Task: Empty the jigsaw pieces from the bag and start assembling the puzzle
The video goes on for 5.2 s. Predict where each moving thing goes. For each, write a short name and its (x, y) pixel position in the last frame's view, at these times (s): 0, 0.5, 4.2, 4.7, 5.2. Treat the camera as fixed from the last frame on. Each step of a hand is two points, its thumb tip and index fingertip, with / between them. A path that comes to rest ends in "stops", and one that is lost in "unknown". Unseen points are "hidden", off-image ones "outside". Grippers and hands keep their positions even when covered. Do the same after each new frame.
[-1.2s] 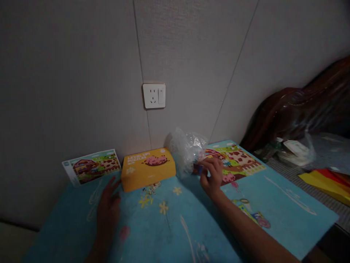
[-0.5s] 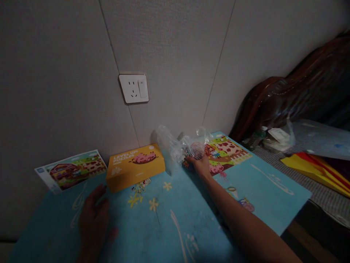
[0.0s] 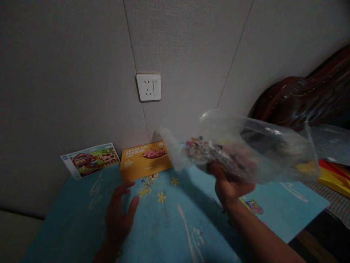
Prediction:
clear plastic puzzle bag: (246, 150) (147, 192) (151, 218) (153, 221) (154, 223)
bunch of colorful jigsaw pieces: (219, 156) (147, 207) (156, 211) (161, 218) (164, 219)
left hand: (137, 195)/(131, 186) (139, 198)/(136, 197) (153, 213)/(152, 197) (157, 225)/(156, 206) (167, 240)/(161, 197)
right hand: (213, 162)/(229, 155) (175, 180)/(176, 165) (170, 187)/(159, 187) (172, 183)/(162, 184) (175, 182)/(164, 183)

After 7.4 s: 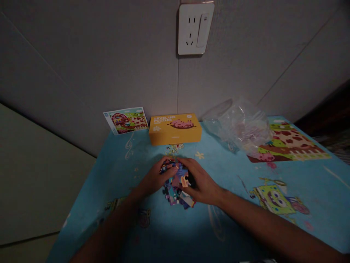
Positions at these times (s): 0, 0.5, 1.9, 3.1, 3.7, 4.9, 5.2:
bunch of colorful jigsaw pieces: (177, 183) (180, 183) (181, 180) (183, 183) (184, 185) (188, 187) (188, 187)
left hand: (177, 167)/(177, 162) (174, 168)/(173, 155) (167, 167)/(168, 158) (171, 169)/(174, 155) (171, 179)/(178, 161) (181, 189)/(177, 158) (181, 188)/(178, 167)
right hand: (180, 185)/(178, 160) (181, 181)/(177, 157) (186, 164)/(188, 159) (185, 176)/(178, 169) (187, 179)/(178, 164) (193, 163)/(191, 154) (188, 175)/(185, 161)

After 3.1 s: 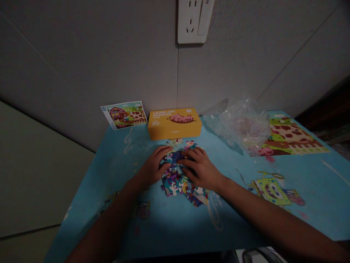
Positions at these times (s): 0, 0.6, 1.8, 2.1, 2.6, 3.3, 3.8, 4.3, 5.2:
bunch of colorful jigsaw pieces: (182, 176) (183, 178) (186, 180) (187, 180) (187, 180) (186, 183) (187, 184) (188, 185) (193, 185)
left hand: (170, 163)/(173, 149) (170, 173)/(177, 155) (180, 183)/(176, 153) (180, 181)/(177, 161) (180, 181)/(179, 157) (175, 174)/(181, 161) (177, 176)/(182, 158) (180, 181)/(182, 159) (185, 194)/(185, 157)
right hand: (184, 169)/(177, 163) (186, 173)/(177, 158) (192, 157)/(190, 148) (186, 169)/(184, 155) (191, 172)/(188, 160) (188, 204)/(176, 182) (185, 182)/(179, 165) (185, 173)/(182, 164) (218, 134)/(231, 116)

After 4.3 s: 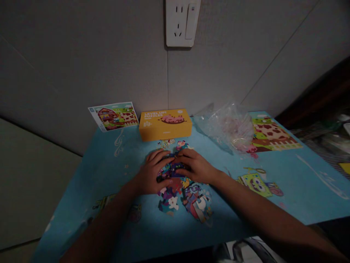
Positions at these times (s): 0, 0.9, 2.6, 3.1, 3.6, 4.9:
bunch of colorful jigsaw pieces: (179, 184) (185, 184) (183, 181) (183, 181) (183, 181) (176, 171)
left hand: (172, 181)/(174, 159) (176, 193)/(176, 157) (182, 227)/(184, 195) unknown
right hand: (176, 173)/(174, 164) (207, 133)/(218, 116) (236, 162)/(239, 158) (243, 151)/(254, 150) (240, 155)/(253, 152) (191, 180)/(191, 159)

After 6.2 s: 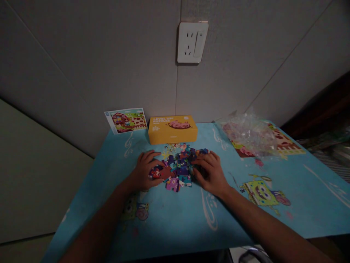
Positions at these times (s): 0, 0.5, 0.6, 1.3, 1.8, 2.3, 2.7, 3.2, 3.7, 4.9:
left hand: (161, 181)/(163, 168) (163, 192)/(169, 177) (168, 197)/(174, 175) (162, 171)/(164, 156) (170, 185)/(170, 160) (165, 166)/(166, 159) (137, 148)/(137, 156) (144, 153)/(140, 164) (171, 183)/(175, 175) (170, 180)/(174, 168)
right hand: (196, 170)/(192, 165) (196, 168)/(195, 158) (190, 176)/(192, 155) (191, 173)/(198, 152) (188, 188)/(186, 160) (199, 171)/(189, 160) (212, 152)/(207, 151) (205, 157)/(203, 155) (183, 193)/(185, 170) (191, 173)/(186, 158)

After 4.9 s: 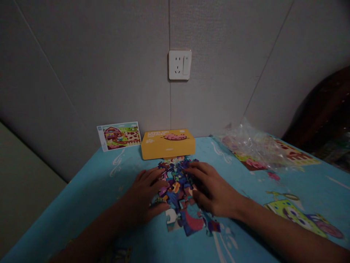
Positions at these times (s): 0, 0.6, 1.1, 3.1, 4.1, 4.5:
puzzle reference picture card: (119, 136) (119, 136) (119, 136) (161, 198) (115, 142) (115, 140)
left hand: (166, 204)/(170, 186) (171, 230)/(177, 201) (158, 188)/(158, 176) (139, 187)/(142, 186) (103, 155)/(104, 153) (102, 151)/(99, 147)
right hand: (192, 191)/(184, 170) (187, 190)/(186, 171) (195, 171)/(195, 166) (199, 186)/(184, 180) (202, 166)/(202, 179) (201, 166)/(202, 179)

